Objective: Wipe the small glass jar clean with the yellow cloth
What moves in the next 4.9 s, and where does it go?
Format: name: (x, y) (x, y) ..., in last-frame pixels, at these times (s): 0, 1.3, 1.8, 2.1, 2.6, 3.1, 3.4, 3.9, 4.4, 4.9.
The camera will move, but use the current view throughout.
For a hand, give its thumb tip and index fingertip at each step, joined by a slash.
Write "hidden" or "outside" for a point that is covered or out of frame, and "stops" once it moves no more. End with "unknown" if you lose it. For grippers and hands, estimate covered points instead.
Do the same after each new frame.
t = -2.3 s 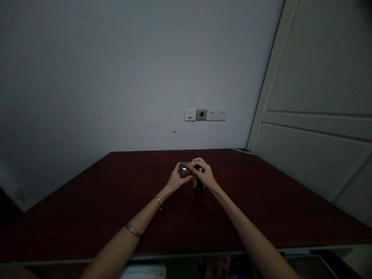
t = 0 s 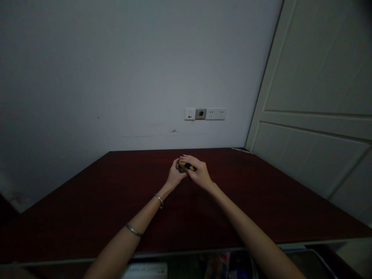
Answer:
yellow and black cloth: (189, 167) (191, 170) (192, 171) (193, 171) (193, 170) (193, 170) (194, 171) (194, 179) (194, 179) (197, 176)
left hand: (190, 172)/(183, 159) (190, 171)/(183, 160) (189, 169)/(183, 160) (191, 172)/(185, 161) (189, 169)/(186, 163) (188, 168)/(190, 170) (186, 169)/(190, 171) (188, 174)/(186, 163) stops
right hand: (186, 167)/(180, 161) (189, 169)/(183, 165) (186, 165)/(184, 160) (190, 160)/(188, 156) (190, 171)/(189, 155) (186, 179)/(189, 155) (186, 177)/(189, 156) (186, 169)/(190, 159) (186, 170)/(187, 159) (193, 162)/(192, 157)

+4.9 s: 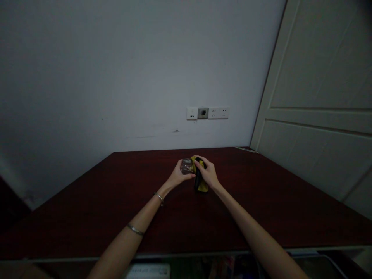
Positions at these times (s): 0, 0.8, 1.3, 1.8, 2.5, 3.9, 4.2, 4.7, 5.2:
yellow and black cloth: (200, 176) (200, 175) (199, 174) (200, 174) (200, 174) (195, 166) (198, 170) (190, 168) (197, 167)
right hand: (196, 162)/(194, 157) (197, 162)/(193, 158) (197, 160)/(195, 157) (197, 161)/(194, 157) (197, 162)/(194, 157) (190, 164)/(182, 162) (191, 163)/(181, 160) (193, 170)/(181, 167) (193, 165)/(187, 160)

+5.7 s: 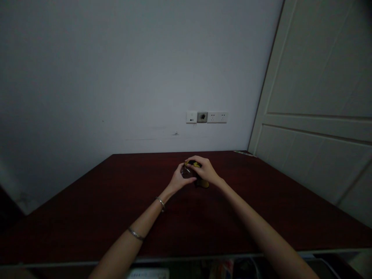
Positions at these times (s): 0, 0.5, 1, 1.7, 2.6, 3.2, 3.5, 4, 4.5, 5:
yellow and black cloth: (198, 173) (199, 175) (196, 172) (199, 175) (197, 177) (195, 178) (195, 178) (198, 179) (196, 180) (196, 177)
left hand: (195, 178)/(189, 164) (194, 177)/(188, 164) (193, 176)/(188, 165) (194, 175)/(188, 164) (195, 176)/(189, 164) (191, 172)/(192, 170) (190, 172)/(193, 171) (193, 179)/(193, 165) (192, 180)/(188, 167) (191, 177)/(185, 164)
right hand: (189, 166)/(186, 163) (189, 166)/(185, 163) (189, 170)/(185, 167) (190, 165)/(187, 162) (193, 161)/(191, 158) (190, 180)/(192, 160) (188, 182)/(192, 161) (191, 170)/(196, 159) (190, 172)/(192, 160) (193, 169)/(190, 164)

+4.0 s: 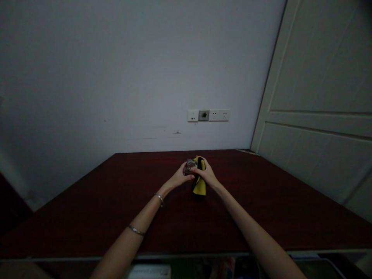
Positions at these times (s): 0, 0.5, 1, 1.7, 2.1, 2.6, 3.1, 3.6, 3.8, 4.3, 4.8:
yellow and black cloth: (199, 177) (197, 178) (196, 175) (198, 177) (199, 176) (199, 177) (201, 176) (196, 169) (194, 165) (189, 163) (187, 169)
left hand: (194, 177)/(194, 163) (193, 178)/(189, 165) (192, 175)/(186, 163) (194, 177)/(186, 164) stops
right hand: (192, 168)/(197, 157) (191, 170)/(193, 158) (194, 167)/(191, 162) (194, 166)/(192, 165) (196, 164)/(194, 162) (196, 163)/(195, 161) (196, 164)/(194, 162) (192, 168)/(187, 166) (189, 162)/(184, 161) (189, 165)/(181, 163) (188, 171)/(180, 169)

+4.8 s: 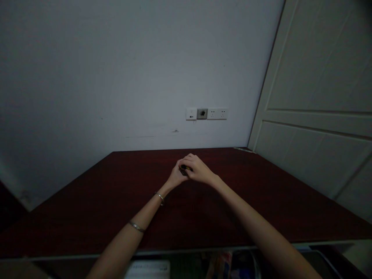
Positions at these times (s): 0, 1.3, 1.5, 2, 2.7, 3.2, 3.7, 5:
yellow and black cloth: (185, 167) (188, 164) (195, 171) (188, 163) (193, 171) stops
left hand: (192, 175)/(187, 162) (192, 171)/(186, 160) (193, 174)/(186, 160) (192, 171)/(186, 161) (191, 173)/(184, 161) (186, 166)/(188, 166) (189, 168)/(187, 163) (193, 175)/(186, 161)
right hand: (187, 169)/(179, 167) (188, 167)/(182, 164) (190, 160)/(185, 156) (188, 165)/(182, 162) (190, 160)/(185, 158) (187, 175)/(187, 155) (188, 167)/(191, 154) (191, 162)/(189, 158)

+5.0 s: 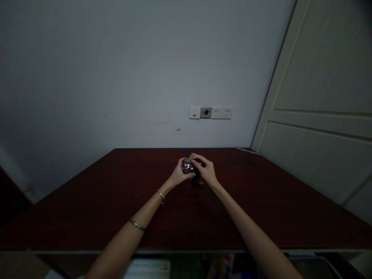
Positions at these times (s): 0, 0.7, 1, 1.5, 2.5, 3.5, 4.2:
yellow and black cloth: (198, 171) (198, 171) (196, 172) (196, 173) (197, 172) (195, 165) (199, 171)
right hand: (194, 161)/(192, 157) (196, 161)/(193, 157) (194, 164)/(191, 160) (194, 164)/(190, 161) (194, 163)/(192, 159) (188, 164)/(182, 163) (191, 161)/(186, 157)

